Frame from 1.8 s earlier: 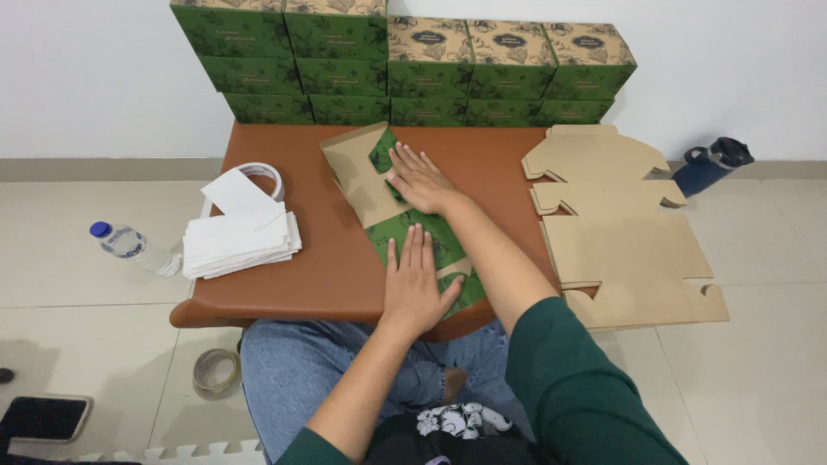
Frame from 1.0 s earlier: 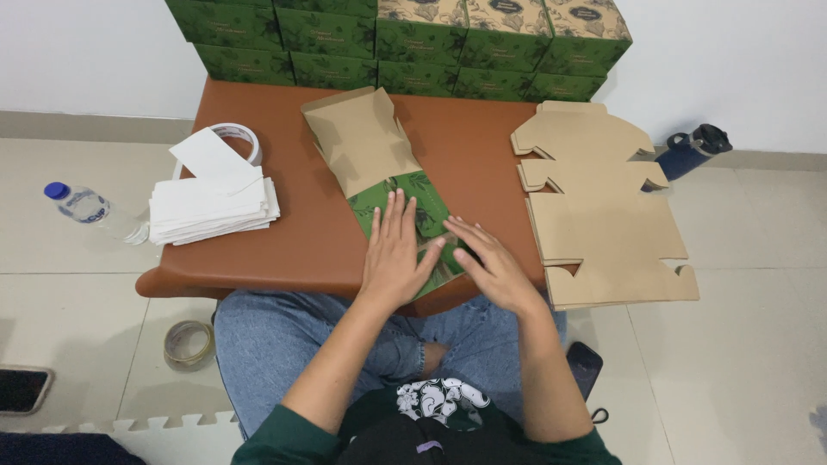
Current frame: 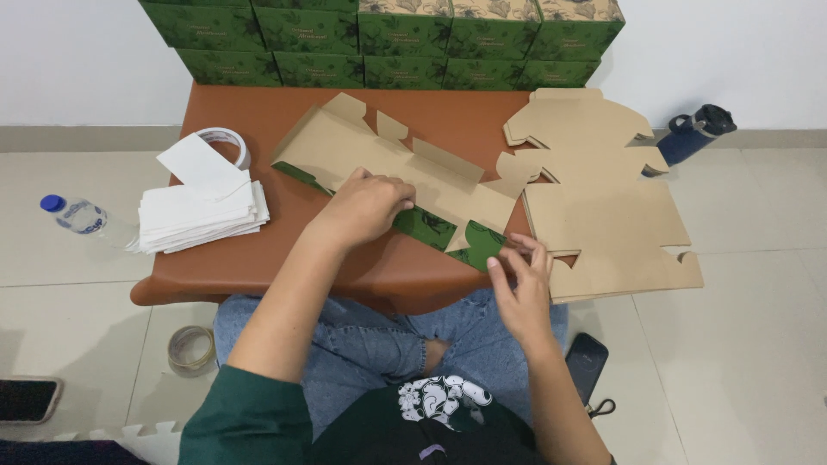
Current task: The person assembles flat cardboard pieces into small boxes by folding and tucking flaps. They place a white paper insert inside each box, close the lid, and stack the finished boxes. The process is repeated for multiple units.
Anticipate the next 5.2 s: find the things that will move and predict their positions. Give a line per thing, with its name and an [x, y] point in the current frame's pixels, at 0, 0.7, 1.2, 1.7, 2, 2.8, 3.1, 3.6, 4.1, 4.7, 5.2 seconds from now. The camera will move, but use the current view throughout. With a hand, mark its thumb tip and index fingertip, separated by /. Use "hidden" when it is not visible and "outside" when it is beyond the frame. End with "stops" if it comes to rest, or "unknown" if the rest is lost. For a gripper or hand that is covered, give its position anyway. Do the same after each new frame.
green and kraft cardboard box: [401, 181] [387, 169] [382, 168] [382, 172] [409, 181] [406, 186] [406, 183] stops
left hand: [409, 202]/[410, 207] [401, 203]/[406, 211] [399, 205]/[408, 212] [420, 235]/[441, 238] [392, 246]/[404, 253] [386, 267]/[381, 252] [383, 255]/[378, 244] [373, 248]/[370, 249] [374, 248]/[372, 252] [382, 244]/[382, 238] [381, 244]/[381, 240]
right hand: [490, 262]/[494, 259] [463, 230]/[462, 225] [436, 229]/[432, 226] [511, 210]/[489, 182] [524, 242]/[499, 233] [415, 251]/[413, 238] [411, 240]/[410, 241] [412, 232]/[413, 243] [403, 232]/[410, 243] [480, 208]/[462, 187] [446, 224]/[438, 226]

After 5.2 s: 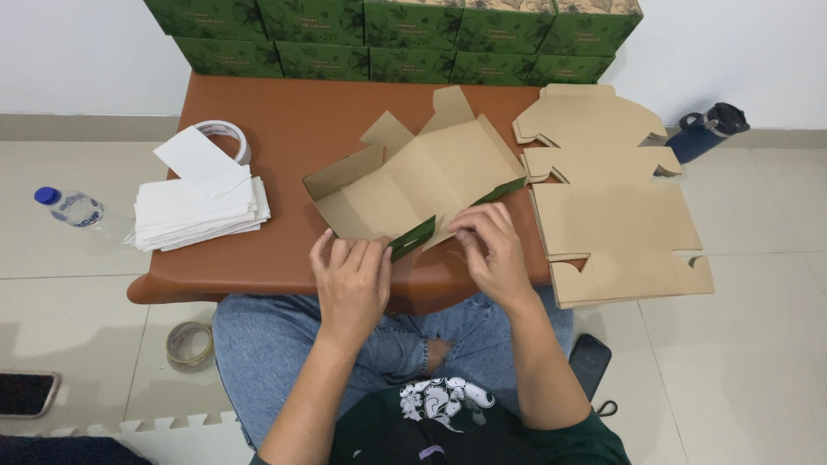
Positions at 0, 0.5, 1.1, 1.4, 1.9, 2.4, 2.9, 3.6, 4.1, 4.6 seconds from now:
green and kraft cardboard box: [416, 181] [413, 174] [409, 174] [408, 174] [396, 174] [390, 186] [374, 184] [373, 186] [389, 181] [392, 181]
left hand: [388, 247]/[388, 243] [389, 248]/[390, 246] [393, 252]/[395, 254] [393, 251]/[394, 250] [353, 266]/[379, 252] [347, 254]/[376, 235] [354, 233]/[358, 232] [381, 249]/[377, 246] [385, 246]/[382, 245] [396, 255]/[398, 232]
right hand: [455, 227]/[447, 230] [423, 230]/[416, 235] [421, 238]/[416, 246] [416, 241]/[407, 248] [423, 272]/[418, 253] [418, 277]/[420, 237] [413, 263]/[402, 248] [412, 267]/[399, 257] [410, 266]/[398, 255] [394, 272]/[393, 248]

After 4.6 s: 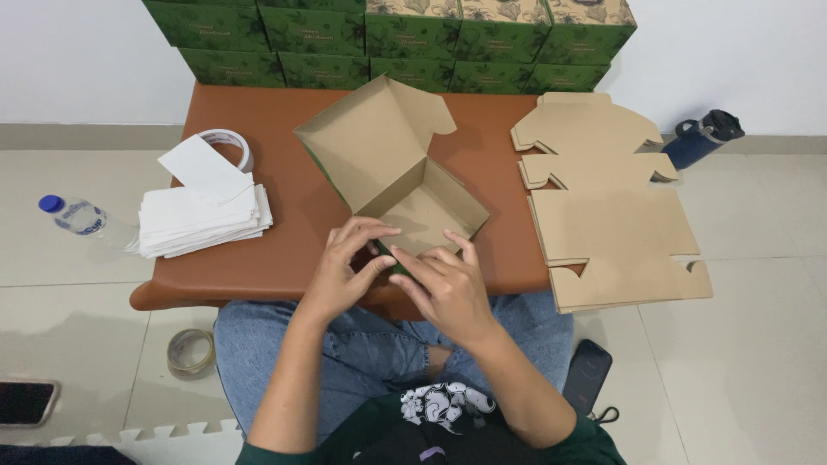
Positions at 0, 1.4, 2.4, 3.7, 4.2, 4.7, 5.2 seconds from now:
green and kraft cardboard box: [394, 187] [407, 164] [398, 161] [395, 144] stops
white paper insert: [202, 163] [202, 163] [202, 163] [190, 206] [371, 214] [399, 183] [401, 205]
left hand: [398, 260]/[399, 237] [384, 245]/[370, 217] [382, 256]/[371, 217] [228, 237]/[140, 189] [333, 202]/[335, 194] [367, 187]/[383, 165] [364, 200]/[377, 185]
right hand: [395, 277]/[394, 253] [445, 241]/[435, 213] [432, 242]/[427, 200] [227, 223]/[220, 222] [420, 207]/[425, 181] [434, 183]/[429, 184] [423, 198]/[430, 199]

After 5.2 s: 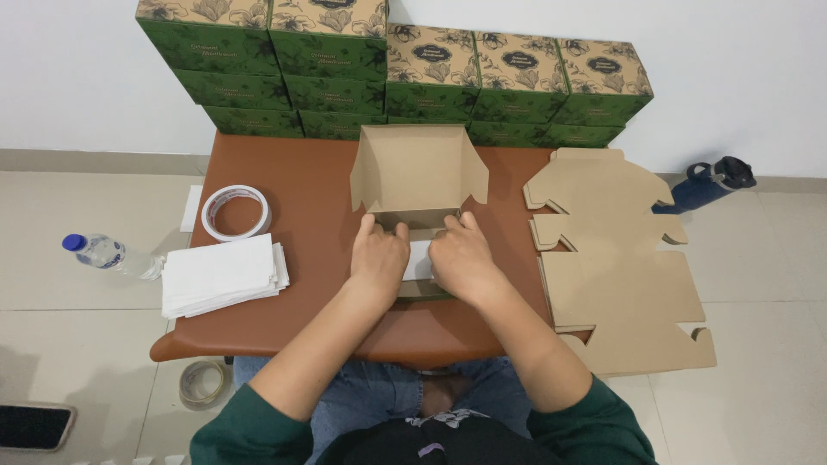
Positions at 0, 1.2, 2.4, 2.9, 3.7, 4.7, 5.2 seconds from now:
green and kraft cardboard box: [416, 220] [419, 220] [422, 231] [428, 252] stops
left hand: [380, 255]/[393, 240] [401, 247]/[405, 246] [368, 250]/[352, 201] [373, 271]/[370, 228] [383, 289]/[386, 240] [381, 293]/[384, 279] [379, 293]/[384, 284]
right hand: [438, 254]/[446, 255] [439, 239]/[441, 238] [481, 228]/[483, 201] [475, 269]/[484, 236] [480, 271]/[473, 238] [478, 286]/[472, 277] [482, 288]/[474, 284]

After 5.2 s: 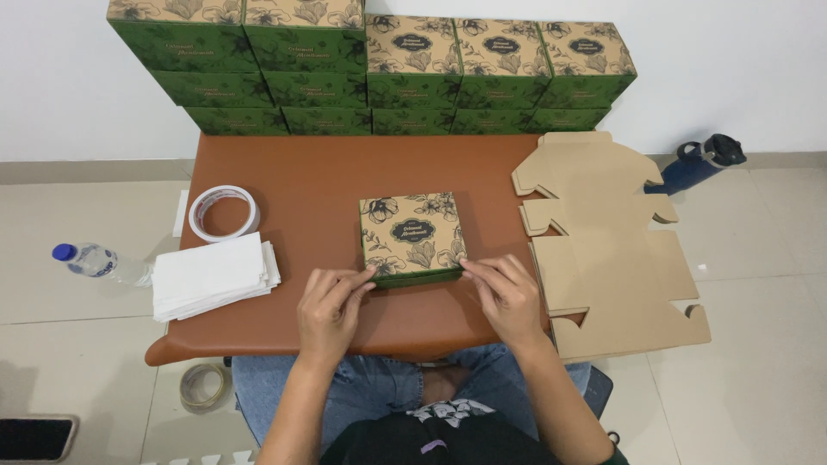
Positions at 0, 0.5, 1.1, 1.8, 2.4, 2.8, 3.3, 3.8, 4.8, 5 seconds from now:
green and kraft cardboard box: [411, 238] [412, 238] [432, 172] [430, 34] [428, 10] [420, 46] stops
flat cardboard box blank: [605, 240] [605, 240] [605, 240] [605, 240] [605, 240] [605, 240] [605, 240] [605, 240] [588, 229] [591, 228]
left hand: [369, 281]/[373, 271] [368, 283]/[373, 278] [385, 215]/[382, 187] [382, 60]/[381, 31] [381, 35]/[381, 14] [397, 59]/[393, 26] [414, 268]/[397, 233] [414, 275]/[406, 238] [584, 349]/[589, 312] [588, 341]/[579, 320]
right hand: [471, 270]/[463, 267] [470, 272]/[461, 266] [491, 210]/[488, 194] [483, 63]/[483, 40] [476, 44]/[475, 19] [477, 72]/[488, 26] [432, 273]/[444, 234] [428, 274]/[442, 235] [612, 347]/[631, 292] [615, 348]/[632, 292]

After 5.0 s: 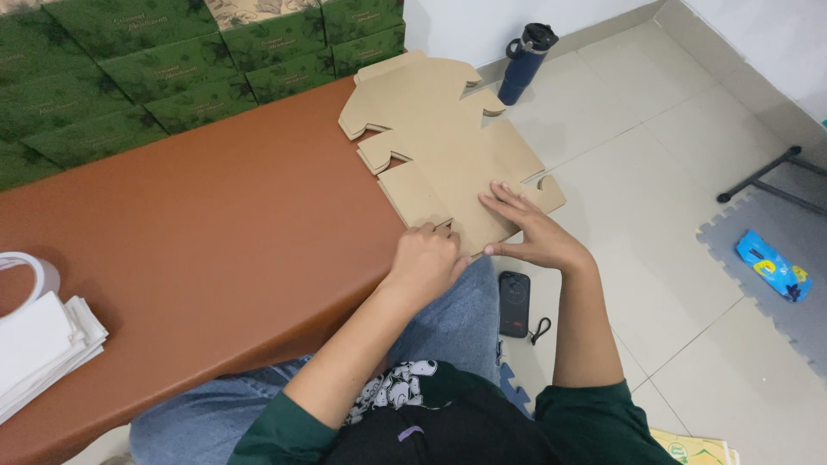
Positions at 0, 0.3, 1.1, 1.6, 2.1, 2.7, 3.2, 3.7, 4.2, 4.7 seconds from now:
flat cardboard box blank: [447, 155] [449, 155] [301, 218] [256, 219] [262, 225] [265, 224] [268, 249] [262, 239] [263, 240] [270, 228]
left hand: [463, 258]/[450, 242] [454, 233]/[453, 235] [246, 359]/[252, 332] [179, 314]/[180, 305] [198, 315]/[200, 306] [219, 309]/[206, 283] [235, 379]/[207, 309] [180, 296]/[164, 316] [190, 297]/[182, 276] [183, 306]/[153, 262]
right hand: [483, 253]/[482, 197] [489, 243]/[483, 198] [363, 301]/[332, 284] [322, 258]/[318, 244] [283, 321]/[278, 274] [250, 348]/[248, 283] [360, 308]/[341, 257] [339, 232]/[350, 182] [295, 244]/[294, 207] [188, 302]/[176, 256]

